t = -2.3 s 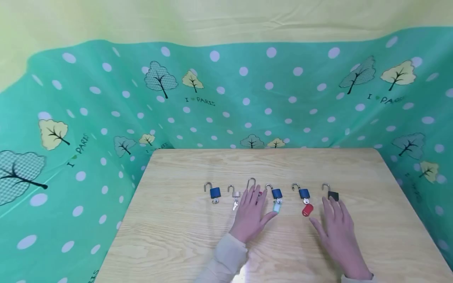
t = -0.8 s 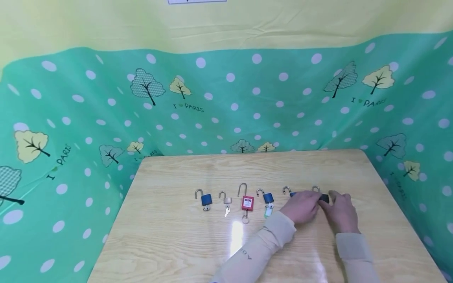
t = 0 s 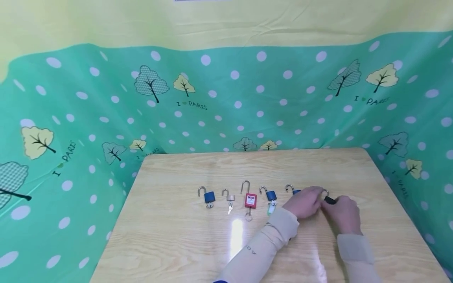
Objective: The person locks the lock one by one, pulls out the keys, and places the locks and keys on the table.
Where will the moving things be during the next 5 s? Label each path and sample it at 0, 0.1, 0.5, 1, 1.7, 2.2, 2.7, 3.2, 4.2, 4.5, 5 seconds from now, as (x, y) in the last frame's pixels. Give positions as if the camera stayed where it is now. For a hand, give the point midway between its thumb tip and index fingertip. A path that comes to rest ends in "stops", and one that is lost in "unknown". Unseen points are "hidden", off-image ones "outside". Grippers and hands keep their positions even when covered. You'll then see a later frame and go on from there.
black padlock: (330, 200) (329, 201) (323, 201) (314, 203) (308, 201) (302, 201) (298, 201) (297, 201) (295, 200) (293, 198) (293, 196)
left hand: (323, 196) (321, 195) (318, 191) (310, 191) (304, 194) (298, 186) (298, 191) (298, 190) (296, 192) (293, 188) (293, 187)
right hand: (326, 209) (325, 208) (320, 204) (314, 205) (308, 203) (303, 204) (298, 206) (299, 205) (299, 202) (296, 200) (292, 205)

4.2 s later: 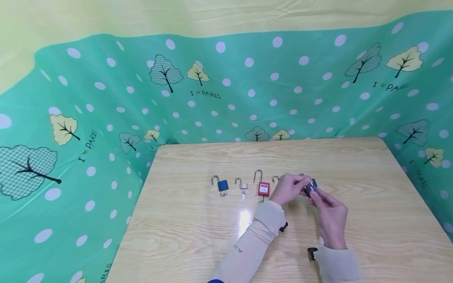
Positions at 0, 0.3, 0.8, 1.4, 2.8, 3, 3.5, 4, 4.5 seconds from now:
left hand: (310, 181) (308, 178) (308, 176) (312, 179) (311, 177) (311, 183) (302, 189) (303, 186) (315, 185)
right hand: (313, 191) (311, 189) (307, 193) (309, 195) (310, 191) (315, 193) (312, 199) (309, 199) (320, 200)

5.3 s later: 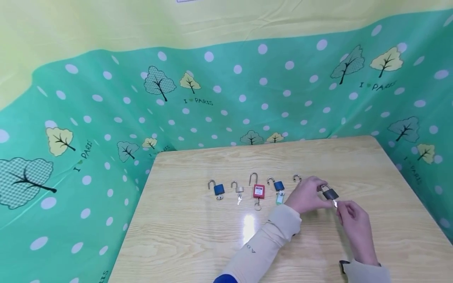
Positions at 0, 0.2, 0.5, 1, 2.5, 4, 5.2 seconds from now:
black padlock: (329, 193) (326, 190) (330, 188) (333, 186) stops
left hand: (330, 194) (326, 190) (331, 189) (334, 186) (312, 186) (315, 185) (304, 175)
right hand: (337, 205) (342, 208) (342, 207) (344, 209) (322, 198) (313, 190) (304, 192)

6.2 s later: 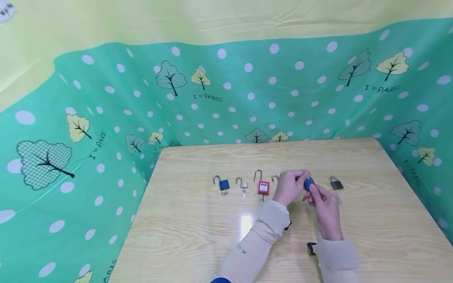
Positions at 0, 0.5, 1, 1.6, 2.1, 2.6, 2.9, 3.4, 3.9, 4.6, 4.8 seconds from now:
blue padlock: (309, 184) (309, 182) (310, 179) (305, 172) (312, 180) (312, 182) stops
key with red tag: (306, 197) (309, 197) (313, 198) (324, 204) (324, 203) (322, 206) stops
blue padlock: (275, 179) (275, 179) (275, 179) (275, 179) (275, 179) (275, 179) (275, 179) (275, 179) (275, 179) (286, 184) (285, 183)
left hand: (309, 173) (311, 174) (307, 174) (301, 167) (311, 175) (312, 178) (313, 179) (312, 179) (309, 182) (284, 171) (279, 172)
right hand: (309, 186) (310, 185) (312, 189) (320, 195) (324, 201) (324, 206) (325, 203) (324, 202) (320, 197) (292, 188) (287, 186)

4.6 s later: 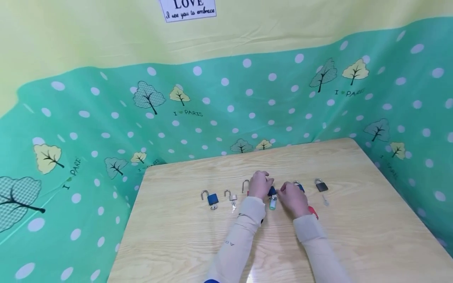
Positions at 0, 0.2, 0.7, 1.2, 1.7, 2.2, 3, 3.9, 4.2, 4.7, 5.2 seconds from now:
blue padlock: (272, 191) (270, 190) (269, 190) (268, 191) (272, 188) (274, 188) (274, 183) (279, 181) (278, 181) (282, 181) (284, 182)
key with green tag: (273, 203) (273, 203) (271, 204) (271, 205) (277, 206) (278, 200) (278, 198) (284, 192) (286, 190) (286, 191) hidden
left hand: (270, 178) (266, 179) (267, 185) (268, 188) (270, 181) (270, 179) (274, 175) (277, 172) (276, 172) (282, 172) (283, 174)
right hand: (279, 194) (274, 193) (270, 195) (269, 196) (274, 191) (276, 189) (276, 186) (280, 183) (280, 183) (282, 183) (284, 185)

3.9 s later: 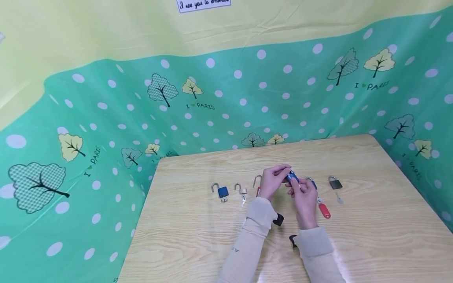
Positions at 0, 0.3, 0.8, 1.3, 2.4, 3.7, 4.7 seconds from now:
key with green tag: (296, 189) (298, 186) (299, 188) hidden (302, 199) stops
left hand: (289, 168) (289, 168) (294, 168) (296, 170) (297, 171) (290, 178) (286, 178)
right hand: (292, 180) (292, 179) (294, 180) (296, 181) (302, 188) (299, 199) (300, 198)

